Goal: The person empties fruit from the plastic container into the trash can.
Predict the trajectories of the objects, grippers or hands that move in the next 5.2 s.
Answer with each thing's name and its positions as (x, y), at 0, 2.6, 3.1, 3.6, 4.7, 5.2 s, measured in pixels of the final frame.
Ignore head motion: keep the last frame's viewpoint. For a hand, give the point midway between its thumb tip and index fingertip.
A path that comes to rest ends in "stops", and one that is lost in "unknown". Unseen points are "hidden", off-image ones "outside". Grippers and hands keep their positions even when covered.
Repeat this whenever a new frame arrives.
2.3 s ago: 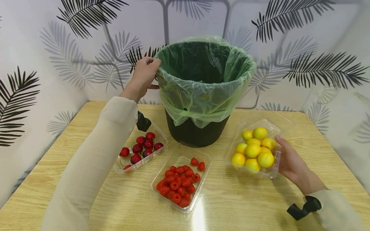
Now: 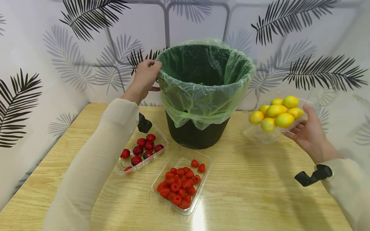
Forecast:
large clear plastic container: (278, 115) hidden hidden (268, 45) (239, 47) (236, 47)
bunch of yellow lemons: (277, 114) hidden hidden (267, 44) (237, 49) (233, 51)

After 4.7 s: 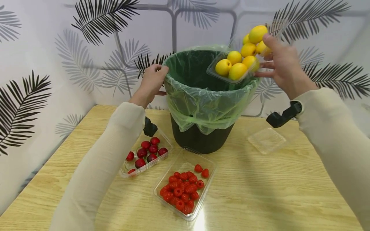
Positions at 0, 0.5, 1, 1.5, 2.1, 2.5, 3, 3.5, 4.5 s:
large clear plastic container: (245, 53) (242, 53) (239, 56) (238, 56) (236, 58) (234, 58) (232, 59) (232, 58) (248, 49)
bunch of yellow lemons: (244, 55) (239, 57) (236, 61) (226, 72) (226, 80) (222, 81) (218, 90) hidden hidden
right hand: (259, 47) (255, 50) (250, 53) (248, 55) (246, 56) (244, 58) (242, 60) (242, 60) (260, 44)

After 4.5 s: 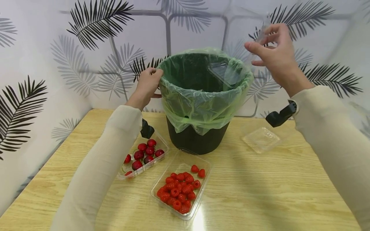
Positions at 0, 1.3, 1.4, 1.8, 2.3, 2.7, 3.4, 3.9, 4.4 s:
large clear plastic container: (238, 51) (291, 46) (293, 48) (298, 59) (298, 72) (292, 88) (278, 116) (274, 130) (268, 147)
right hand: (250, 47) (297, 43) (299, 44) (306, 55) (306, 72) (298, 87) (286, 109) (282, 122) (275, 137)

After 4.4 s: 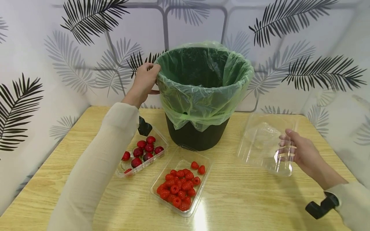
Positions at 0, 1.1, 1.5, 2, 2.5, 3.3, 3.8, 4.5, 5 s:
large clear plastic container: (269, 144) (265, 172) (266, 175) (270, 174) (269, 173) (266, 173) stops
right hand: (275, 133) (266, 154) (266, 157) (267, 157) (269, 157) (272, 154) (276, 151) (278, 143) (269, 139)

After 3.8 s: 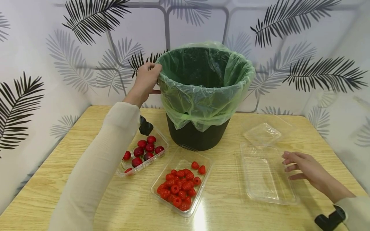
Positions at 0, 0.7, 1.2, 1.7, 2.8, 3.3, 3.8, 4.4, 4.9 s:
right hand: (276, 151) (278, 144) (270, 140) (250, 141) (223, 163) (212, 170) (203, 173) (199, 175) (202, 177)

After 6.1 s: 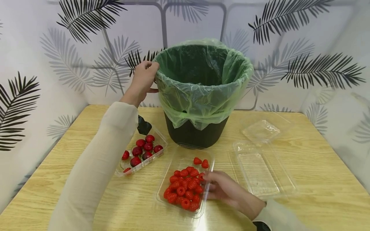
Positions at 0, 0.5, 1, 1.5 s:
clear container of raspberries: (186, 182) (191, 184) (201, 178) (216, 172)
right hand: (203, 172) (207, 171) (218, 165) (231, 159)

